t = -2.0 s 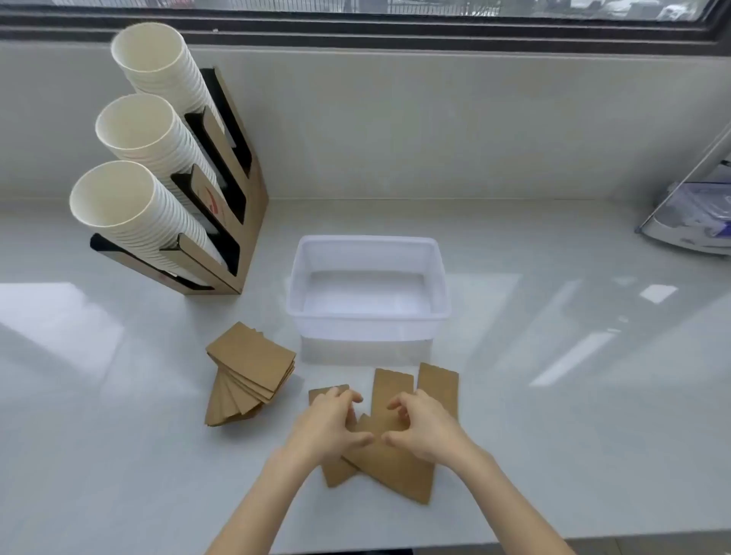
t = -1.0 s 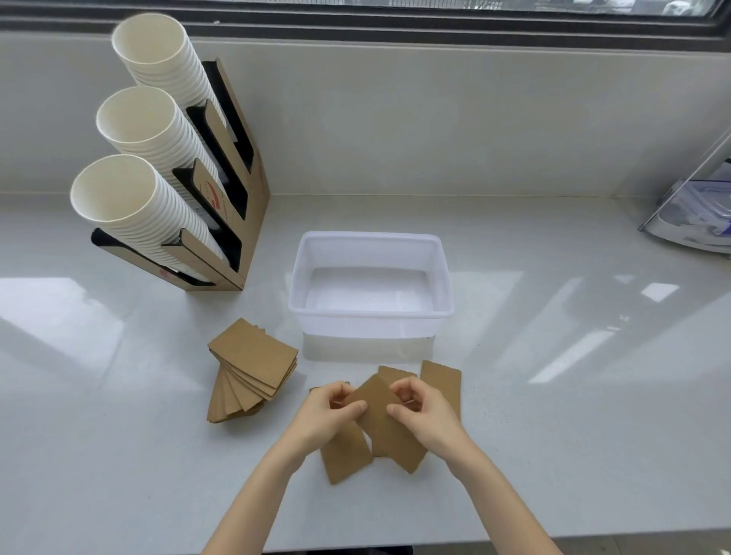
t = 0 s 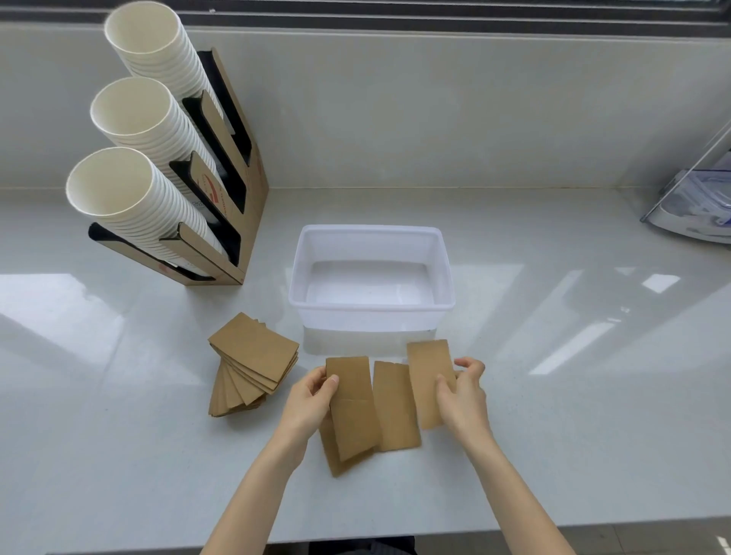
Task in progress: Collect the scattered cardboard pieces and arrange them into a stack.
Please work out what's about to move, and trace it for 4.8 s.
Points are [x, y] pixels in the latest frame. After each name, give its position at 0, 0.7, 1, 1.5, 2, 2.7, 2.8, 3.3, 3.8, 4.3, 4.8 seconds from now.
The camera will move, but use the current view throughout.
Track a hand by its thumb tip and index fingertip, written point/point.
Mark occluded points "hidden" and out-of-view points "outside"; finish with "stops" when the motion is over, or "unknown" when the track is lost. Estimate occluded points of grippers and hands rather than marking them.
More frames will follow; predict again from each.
brown cardboard piece: [353, 407] [342, 404] [325, 405] [328, 412] [333, 415] hidden hidden hidden hidden hidden hidden
brown cardboard piece: [431, 381] [366, 397] [349, 394] [352, 400] [348, 403] hidden hidden hidden hidden hidden hidden
brown cardboard piece: [396, 406] [396, 406] [392, 402] [391, 398] [378, 386] [308, 388] [295, 394] [284, 398] [272, 406] hidden hidden
brown cardboard piece: [335, 446] [335, 446] [335, 446] [335, 446] [335, 446] [335, 446] [324, 440] [317, 426] [269, 408] [265, 411] [243, 369]
left hand: [335, 373]/[350, 367] [347, 376]/[352, 360] [331, 373]/[334, 359] [332, 377]/[336, 366] [336, 380]/[338, 364] [291, 370]/[287, 351] [279, 373]/[276, 352] [265, 381]/[260, 359] [270, 377]/[269, 356] [272, 366]/[282, 350] [265, 351]/[266, 328]
right hand: [442, 375]/[450, 362] [369, 384]/[374, 374] [385, 394]/[414, 376] [405, 394]/[416, 381] [393, 379]/[394, 366] [340, 408]/[360, 390] [326, 417]/[360, 392] [354, 393]/[358, 381] [322, 371]/[324, 363] [308, 379]/[308, 360] [289, 351]/[291, 330]

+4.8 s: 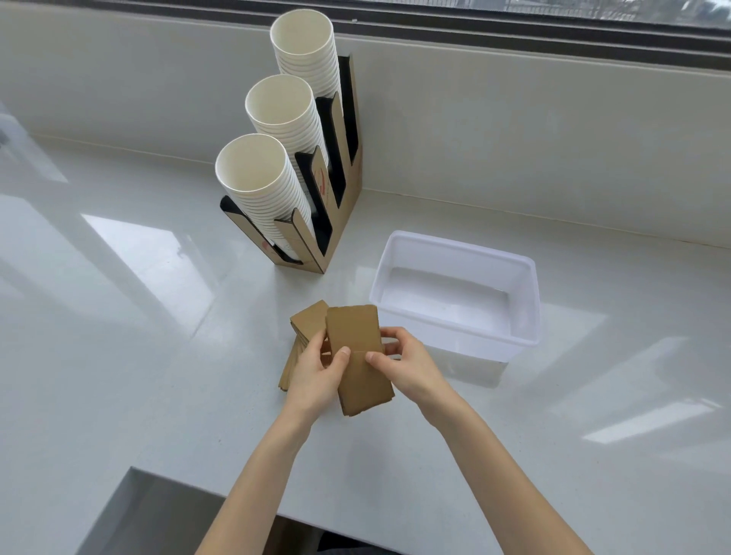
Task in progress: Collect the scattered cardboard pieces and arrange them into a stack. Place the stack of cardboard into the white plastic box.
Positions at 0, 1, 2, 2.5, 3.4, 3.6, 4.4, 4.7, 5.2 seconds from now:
brown cardboard piece: [359, 358] [318, 309] [320, 315] [345, 326] hidden hidden hidden hidden hidden
stack of brown cardboard pieces: [305, 338] [320, 345] [323, 345] [338, 352] [432, 386] [420, 384] [420, 390] [424, 381] [425, 384]
left hand: [346, 343]/[349, 321] [313, 325]/[278, 319] [330, 337]/[322, 335] [351, 352]/[323, 323] [422, 413]/[426, 333] [398, 423]/[384, 332] [406, 416]/[382, 337] [410, 406]/[394, 337] [406, 407]/[391, 339]
right hand: [367, 349]/[370, 329] [327, 327]/[338, 306] [317, 345]/[328, 322] [341, 364]/[353, 328] [434, 418]/[450, 359] [430, 417]/[451, 355] [434, 423]/[454, 363] [436, 415]/[457, 360] [441, 422]/[458, 361]

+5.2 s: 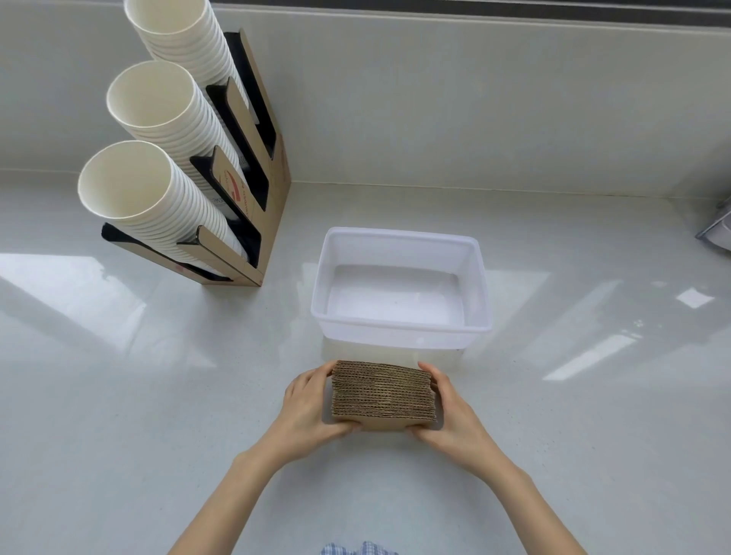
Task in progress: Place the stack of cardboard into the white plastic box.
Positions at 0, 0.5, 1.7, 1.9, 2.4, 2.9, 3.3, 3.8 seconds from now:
stack of brown cardboard pieces: [384, 395] [381, 395] [404, 260] [402, 251] [397, 272] [393, 288] stops
left hand: [367, 424]/[342, 350] [367, 426]/[352, 365] [395, 281]/[371, 271] [398, 269]/[379, 271] [402, 281]/[379, 308] [400, 298]/[381, 323] [393, 297]/[378, 309] [389, 278]/[357, 265]
right hand: [406, 429]/[415, 360] [404, 426]/[414, 355] [420, 241]/[421, 235] [415, 231]/[418, 230] [404, 255]/[402, 266] [396, 269]/[395, 274] [395, 268]/[404, 267] [402, 258]/[420, 245]

